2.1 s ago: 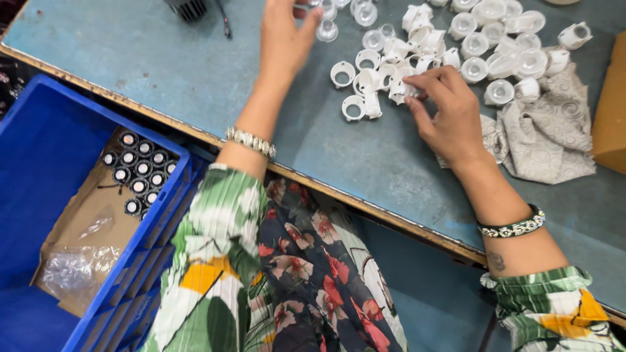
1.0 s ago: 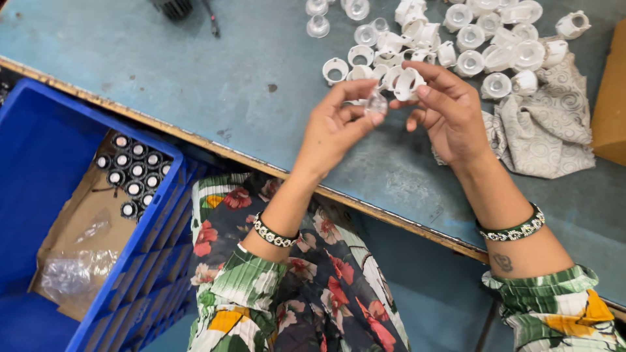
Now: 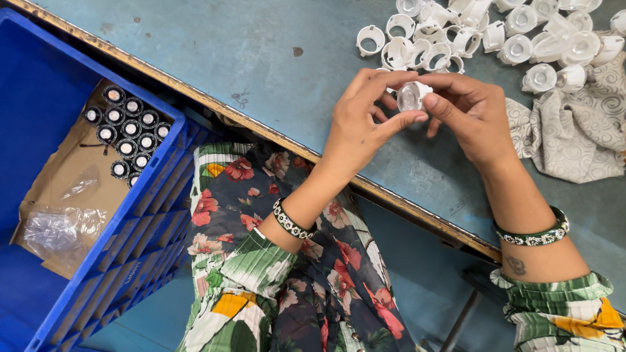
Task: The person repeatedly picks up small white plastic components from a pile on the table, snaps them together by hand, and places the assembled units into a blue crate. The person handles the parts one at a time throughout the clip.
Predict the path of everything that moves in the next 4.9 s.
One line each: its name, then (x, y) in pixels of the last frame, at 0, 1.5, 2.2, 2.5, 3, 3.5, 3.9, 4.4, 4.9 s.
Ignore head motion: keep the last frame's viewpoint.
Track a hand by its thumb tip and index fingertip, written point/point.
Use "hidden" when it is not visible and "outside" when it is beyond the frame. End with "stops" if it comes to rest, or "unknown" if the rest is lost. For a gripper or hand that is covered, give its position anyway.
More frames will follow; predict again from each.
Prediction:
white plastic lens holder: (422, 95) (428, 98) (419, 105) (419, 105) (416, 95) (416, 96) (415, 95) (417, 99) (576, 29)
clear plastic lens: (409, 98) (428, 103) (420, 105) (420, 103) (416, 96) (417, 97) (416, 100) (418, 103) (578, 29)
left hand: (420, 118)/(411, 77) (419, 116)/(410, 88) (411, 112)/(406, 100) (412, 112)/(407, 103) (404, 96)/(402, 85) (404, 101)/(403, 85) (401, 103)/(404, 81) (404, 109)/(406, 88) (405, 110)/(405, 94)
right hand: (428, 97)/(419, 81) (432, 99)/(421, 83) (421, 103)/(413, 86) (420, 103)/(411, 90) (439, 93)/(419, 79) (416, 112)/(414, 78) (416, 110)/(418, 78) (419, 100)/(417, 85) (579, 19)/(581, 23)

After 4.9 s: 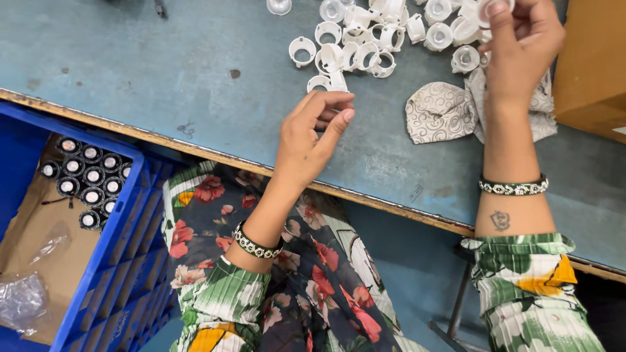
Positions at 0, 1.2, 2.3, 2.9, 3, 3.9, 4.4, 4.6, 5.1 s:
white plastic lens holder: (416, 28) (416, 28) (400, 39) (377, 68) (365, 83) (375, 94) (373, 100) (372, 103) (367, 105)
clear plastic lens: hidden hidden hidden (311, 50) (320, 72) (356, 105) stops
left hand: (349, 112)/(348, 97) (354, 119)/(352, 105) outside (299, 59)/(304, 25) (304, 76)/(314, 54) (354, 121)/(349, 104) (356, 127)/(354, 87) stops
right hand: (494, 1)/(498, 3) (418, 56)/(425, 34) (397, 59)/(410, 35) (374, 88)/(387, 67) (366, 102)/(376, 69) (375, 112)/(378, 76) (379, 111)/(375, 84) (378, 110)/(373, 86) (373, 114)/(368, 86)

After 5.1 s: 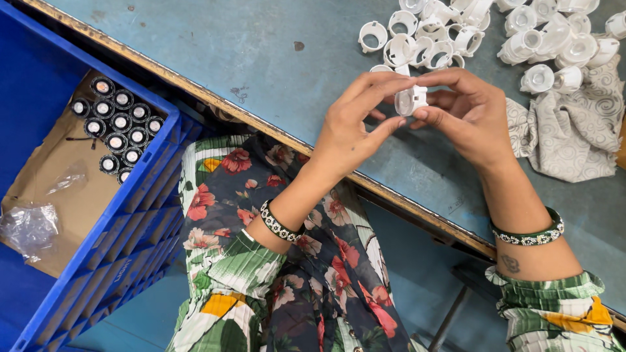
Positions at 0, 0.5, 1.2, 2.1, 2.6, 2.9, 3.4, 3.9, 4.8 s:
white plastic lens holder: (419, 99) (418, 99) (420, 91) (421, 77) (422, 83) (411, 88) (411, 99) (411, 91) (407, 100)
clear plastic lens: (404, 102) (404, 103) (418, 88) (421, 75) (422, 80) (412, 87) (410, 97) (412, 94) (409, 104)
left hand: (402, 122)/(411, 81) (408, 122)/(412, 80) (409, 97)/(405, 76) (409, 86)/(394, 78) (408, 92)/(403, 77) (397, 100)/(395, 82) (402, 108)/(396, 93) (402, 108)/(397, 77) (398, 109)/(403, 83)
right hand: (420, 110)/(420, 81) (422, 109)/(420, 82) (425, 86)/(426, 74) (433, 84)/(426, 66) (425, 83)/(427, 68) (417, 90)/(416, 69) (418, 95)/(411, 84) (425, 85)/(415, 74) (425, 92)/(413, 91)

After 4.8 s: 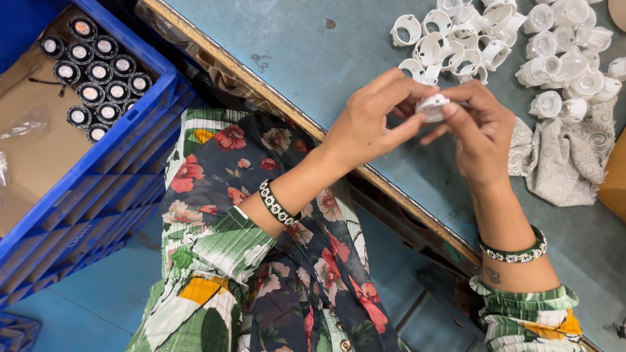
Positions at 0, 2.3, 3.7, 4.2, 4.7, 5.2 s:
white plastic lens holder: hidden (507, 76) (465, 77) (464, 92) (442, 111) (440, 111)
clear plastic lens: (450, 4) hidden hidden (431, 87) (432, 109) (432, 112)
left hand: (423, 114)/(436, 88) (442, 111)/(448, 95) unknown
right hand: (451, 102)/(437, 99) (554, 80)/(561, 83) (452, 97)/(463, 91) (447, 111)/(462, 90) (435, 130)/(454, 89) (437, 120)/(436, 95)

